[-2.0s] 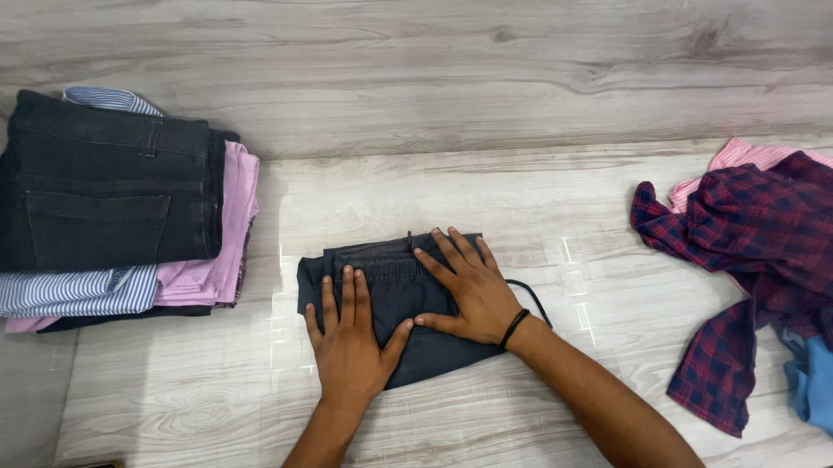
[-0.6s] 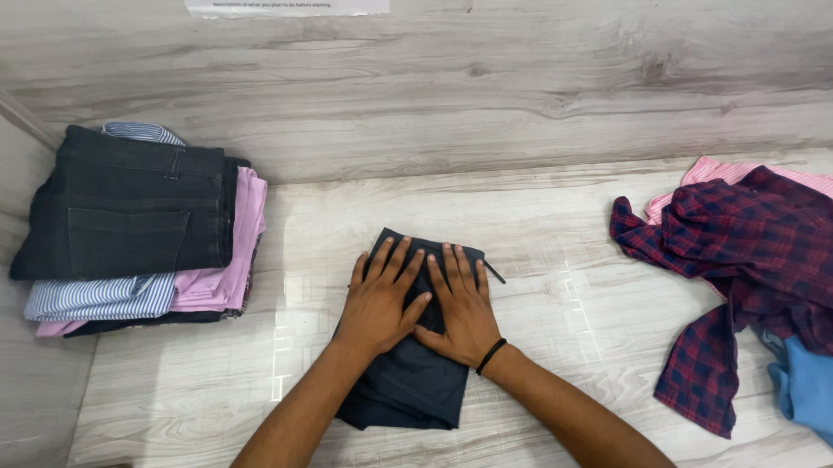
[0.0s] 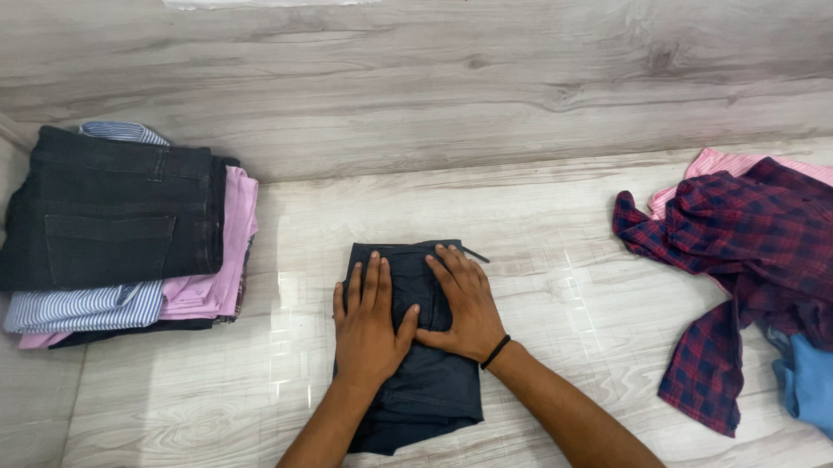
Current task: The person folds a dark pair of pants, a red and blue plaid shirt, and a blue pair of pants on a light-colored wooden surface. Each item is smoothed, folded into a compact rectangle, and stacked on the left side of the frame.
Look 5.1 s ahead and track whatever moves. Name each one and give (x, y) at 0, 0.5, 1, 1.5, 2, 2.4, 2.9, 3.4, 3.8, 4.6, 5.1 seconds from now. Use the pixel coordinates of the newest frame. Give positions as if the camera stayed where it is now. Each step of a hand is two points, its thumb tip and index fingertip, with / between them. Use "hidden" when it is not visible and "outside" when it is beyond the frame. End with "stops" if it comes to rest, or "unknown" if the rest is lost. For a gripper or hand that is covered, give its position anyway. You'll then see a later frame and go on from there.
folded dark gray pants: (411, 344) (414, 361) (413, 365) (421, 368) (411, 367) (282, 305) (99, 198) (106, 207) (126, 215) (131, 221) (124, 215)
left hand: (416, 307)/(381, 261) (416, 330)/(375, 288) (369, 358)/(318, 313) (376, 380)/(341, 341) (361, 396)/(312, 333) (176, 357)/(101, 269) outside outside outside outside outside
right hand: (412, 330)/(429, 257) (416, 349)/(413, 271) (444, 325)/(472, 267) (456, 344)/(452, 317) (438, 348)/(439, 314) (325, 303)/(324, 251) (120, 191)/(131, 159) (27, 167)/outside (14, 194)/outside (14, 197)/outside (19, 189)/outside

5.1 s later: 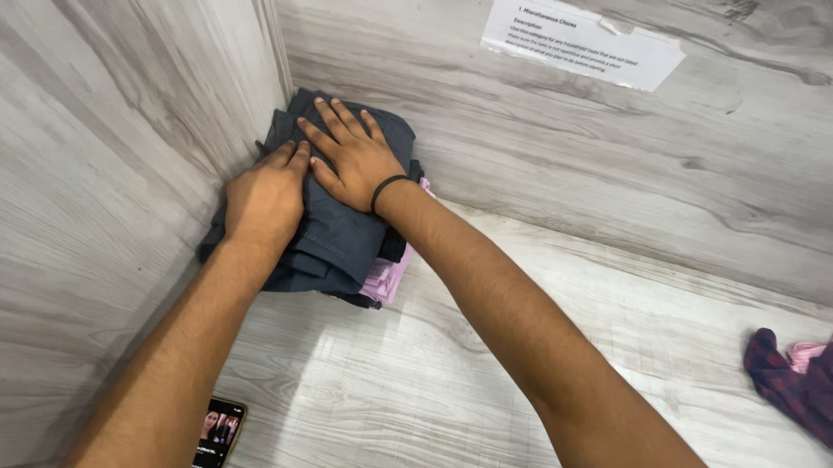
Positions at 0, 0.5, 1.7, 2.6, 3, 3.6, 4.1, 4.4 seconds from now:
folded dark gray pants: (316, 198) (321, 201) (382, 221) stops
red and blue plaid shirt: (800, 387) (800, 387) (800, 387) (800, 387) (800, 387) outside outside outside
left hand: (297, 168)/(302, 144) (322, 193)/(301, 140) (391, 254)/(375, 208) (573, 431)/(568, 396) (574, 438)/(567, 415) (571, 442)/(569, 416) (566, 440)/(563, 410) (564, 439)/(562, 403)
right hand: (314, 163)/(302, 121) (318, 226)/(324, 151) (444, 342)/(448, 293) (569, 440)/(563, 410) (715, 396)/(718, 391) outside outside outside/(589, 453)

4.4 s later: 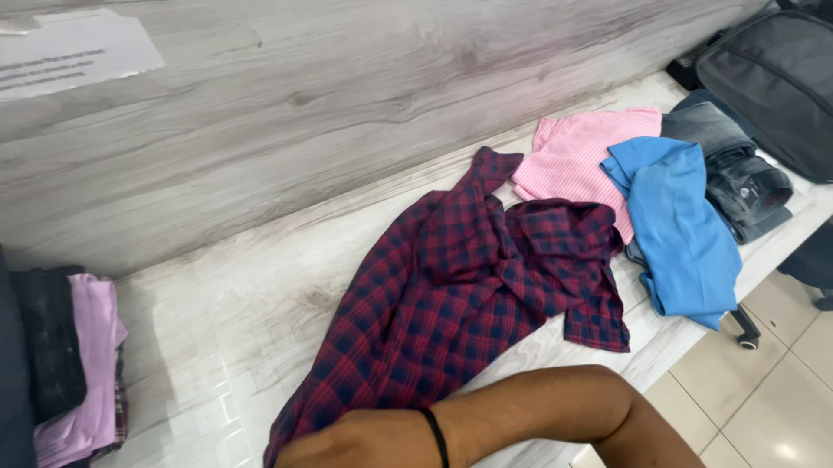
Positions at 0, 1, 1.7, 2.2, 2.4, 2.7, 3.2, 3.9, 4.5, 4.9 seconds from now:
red and blue plaid shirt: (456, 292) (390, 325) (330, 395) (245, 456) outside outside outside outside outside outside
left hand: (378, 387)/(363, 357) outside/(296, 467) outside outside outside outside outside outside/(129, 460) outside outside
right hand: outside (485, 307)/(493, 285) (401, 385)/(383, 363) (400, 306)/(396, 296) (448, 268)/(439, 262) (606, 245)/(596, 227) (587, 161)/(592, 139) (413, 338)/(403, 313) (411, 341)/(411, 328) (444, 273)/(450, 267)

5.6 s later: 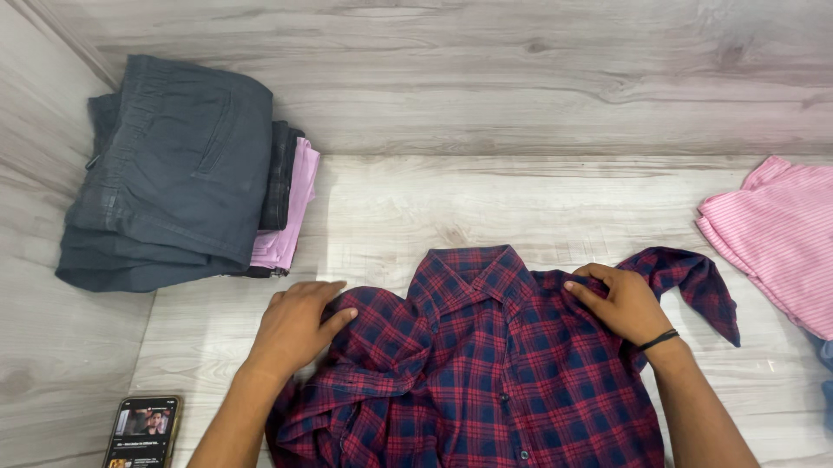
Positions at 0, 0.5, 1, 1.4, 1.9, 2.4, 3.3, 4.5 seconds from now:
red and blue plaid shirt: (475, 371) (496, 362) (524, 302) (481, 293) (481, 299) (480, 279) (479, 276) (477, 295)
left hand: (355, 311)/(340, 283) (293, 359)/(289, 349) (242, 230)/(254, 202) (378, 249)/(378, 221) (361, 335)/(353, 308) (389, 287)/(373, 252) (374, 356)/(366, 354) (388, 395)/(373, 364)
right hand: (566, 285)/(574, 279) (704, 284)/(709, 279) unknown

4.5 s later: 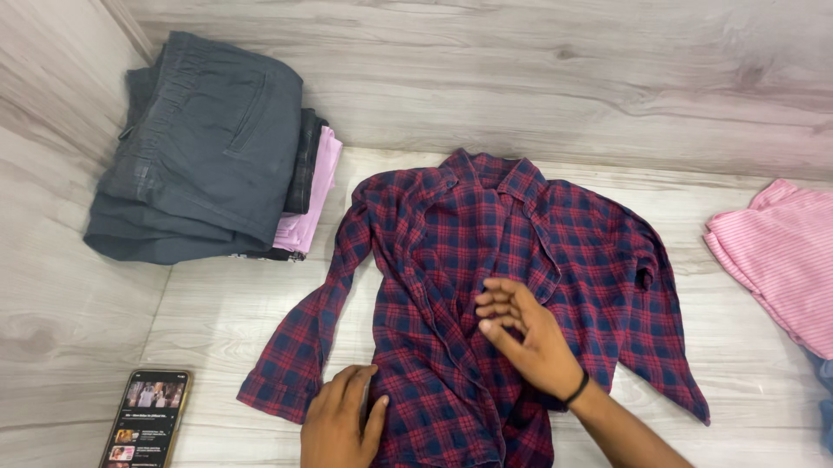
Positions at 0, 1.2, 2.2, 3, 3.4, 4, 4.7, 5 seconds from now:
red and blue plaid shirt: (482, 306) (481, 302) (473, 297) (484, 294) (482, 293) (493, 292) (484, 293) (485, 292)
left hand: (385, 398)/(372, 366) (355, 438)/(365, 414) (354, 456)/(359, 409) (509, 445)/(512, 397) (577, 457)/(568, 386) (564, 398)/(549, 360) (506, 326)/(486, 282) (508, 345)/(493, 290)
right hand: (485, 324)/(487, 284) (416, 179)/(413, 151) (376, 207)/(364, 156) (630, 359)/(634, 357) (637, 344)/(658, 306) (630, 339)/(606, 326) (579, 366)/(580, 349) (625, 361)/(624, 357)

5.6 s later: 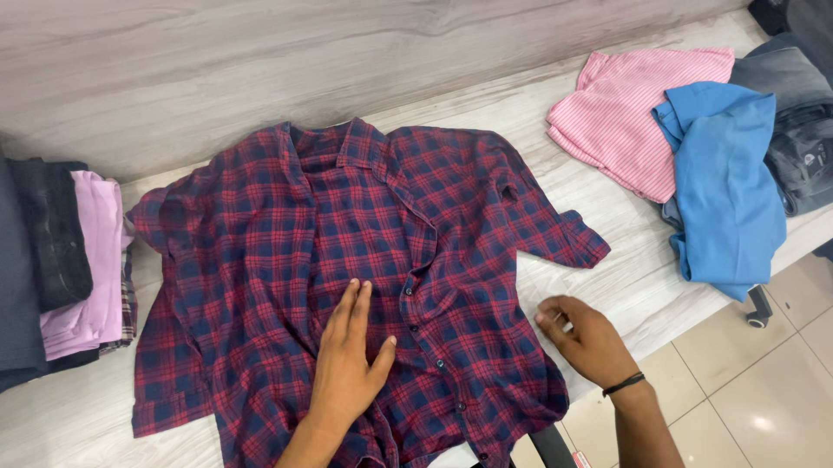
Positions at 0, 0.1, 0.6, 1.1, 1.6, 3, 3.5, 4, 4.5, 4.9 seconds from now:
red and blue plaid shirt: (358, 286) (360, 286) (357, 278) (359, 281) (358, 265) (358, 280) (366, 282) (374, 282) (374, 292) (378, 290)
left hand: (391, 337)/(363, 281) (394, 338)/(369, 285) (368, 291)/(343, 246) (355, 360)/(343, 312) (312, 374)/(271, 324) outside/(255, 457) outside outside outside outside
right hand: (539, 319)/(538, 310) (537, 331)/(530, 322) (545, 294)/(539, 292) (484, 228)/(481, 199) (462, 148)/(462, 126) (565, 315)/(565, 291) (614, 319)/(593, 308) (571, 358)/(567, 356) (580, 368)/(575, 365) (494, 370)/(491, 343)

